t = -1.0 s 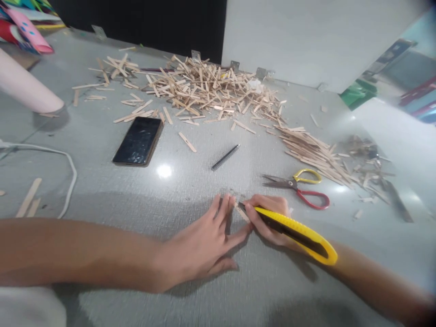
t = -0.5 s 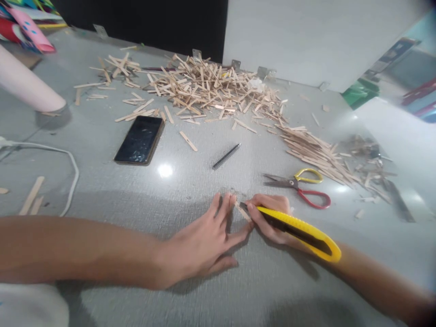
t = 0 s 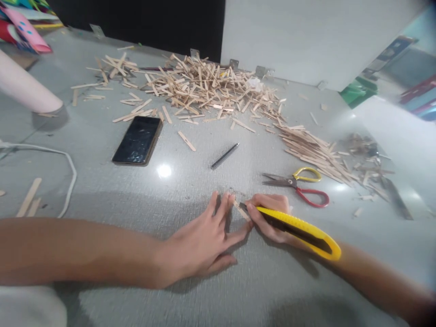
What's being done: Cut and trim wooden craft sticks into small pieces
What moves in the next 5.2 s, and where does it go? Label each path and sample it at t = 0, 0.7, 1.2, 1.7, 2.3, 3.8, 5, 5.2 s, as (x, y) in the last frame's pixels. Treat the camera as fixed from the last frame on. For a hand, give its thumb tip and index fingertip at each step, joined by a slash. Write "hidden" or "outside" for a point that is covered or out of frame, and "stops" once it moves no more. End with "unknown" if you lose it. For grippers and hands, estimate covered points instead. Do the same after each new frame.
right hand: (248, 206)/(254, 219) (251, 204)/(252, 216) (247, 205)/(247, 213) (246, 206)/(245, 212) (246, 206)/(246, 213) (249, 208)/(256, 220) (245, 203)/(250, 214) (245, 203)/(254, 216)

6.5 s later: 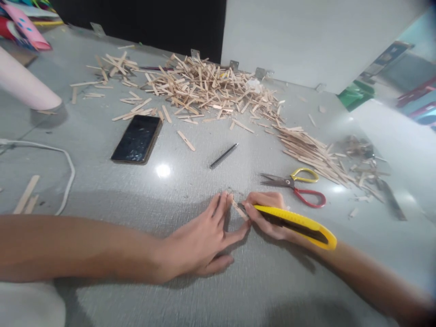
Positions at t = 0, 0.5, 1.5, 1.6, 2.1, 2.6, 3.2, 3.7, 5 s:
right hand: (245, 206)/(254, 219) (243, 202)/(244, 210) (241, 202)/(245, 211) (241, 203)/(246, 213) (243, 204)/(248, 214) (244, 204)/(251, 215) (245, 203)/(253, 215) (247, 203)/(250, 213) (248, 200)/(244, 202)

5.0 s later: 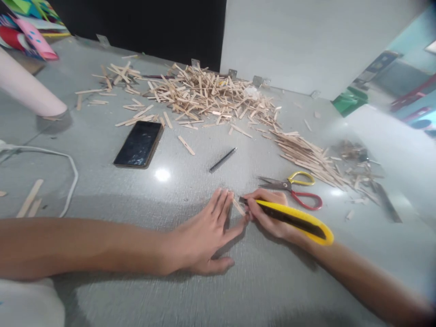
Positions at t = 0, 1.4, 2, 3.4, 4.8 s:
yellow utility knife: (290, 220) (282, 224) (286, 223) (282, 221) (289, 189)
wooden craft stick: (238, 206) (237, 208) (239, 209) (237, 207) (239, 188)
left hand: (234, 264)/(247, 219) (234, 264)/(247, 218) (234, 264)/(247, 220) (234, 263)/(247, 214) (237, 187)/(231, 202)
right hand: (247, 202)/(243, 205) (240, 206)/(247, 215) (243, 205)/(248, 215) (240, 206)/(242, 209) (265, 180)/(267, 169)

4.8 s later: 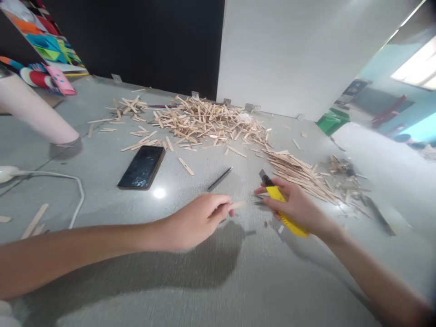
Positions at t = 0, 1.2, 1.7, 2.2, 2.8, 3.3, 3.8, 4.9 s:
yellow utility knife: (281, 205) (267, 225) (268, 225) (267, 225) (265, 226) (268, 221) (264, 226) (267, 228)
wooden craft stick: (235, 206) (228, 214) (228, 214) (229, 215) (230, 215) (230, 215) (232, 217) (234, 215)
left hand: (234, 206)/(228, 221) (227, 218)/(219, 228) (227, 219)/(219, 228) (227, 217)/(218, 228) (227, 217)/(218, 226) (224, 216)/(218, 226) (222, 217)/(216, 228) (223, 220)/(217, 232)
right hand: (259, 198)/(260, 187) (256, 219)/(259, 224) (256, 219)/(257, 224) (257, 219)/(258, 224) (269, 225)/(252, 214) (264, 219)/(262, 225) (272, 224)/(259, 226) (266, 221)/(260, 223)

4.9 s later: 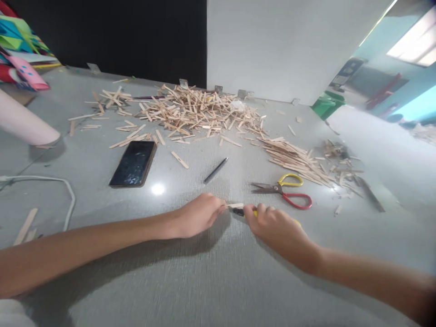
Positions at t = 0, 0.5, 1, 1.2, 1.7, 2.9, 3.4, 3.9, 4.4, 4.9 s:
yellow utility knife: (264, 215) (262, 212) (261, 209) (262, 216) (263, 207) (262, 218) (262, 217) (261, 214) (258, 204) (259, 224)
right hand: (263, 209)/(257, 212) (261, 209)/(256, 214) (258, 205)/(255, 211) (260, 207)/(256, 212) (258, 204)/(254, 210) (257, 212)/(251, 217) (256, 210)/(251, 215) (255, 210)/(252, 214) (255, 202)/(252, 206) (255, 215)/(251, 217)

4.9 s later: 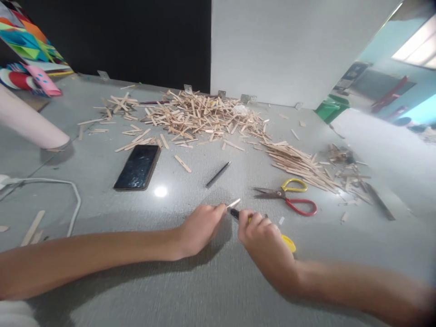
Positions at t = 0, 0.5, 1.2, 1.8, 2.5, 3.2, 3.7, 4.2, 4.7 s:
yellow utility knife: (262, 229) (260, 211) (261, 214) (265, 213) (282, 200) (286, 203) (290, 210) (278, 213) (289, 205)
wooden craft stick: (230, 205) (230, 204) (232, 202) (234, 201) (251, 200) (251, 205) (250, 209) (244, 213) (248, 207)
left hand: (223, 213)/(222, 224) (222, 213)/(221, 223) (225, 208)/(221, 220) (224, 202)/(217, 215) (244, 206)/(247, 215) (239, 207)/(246, 211) (234, 212)/(244, 212) (222, 219)/(235, 222) (237, 214)/(242, 218)
right hand: (258, 219)/(254, 222) (255, 207)/(252, 213) (257, 210)/(254, 212) (269, 212)/(257, 211) (260, 196)/(261, 202) (263, 199)/(257, 204) (258, 213)/(253, 211) (252, 217)/(245, 217) (261, 198)/(257, 215)

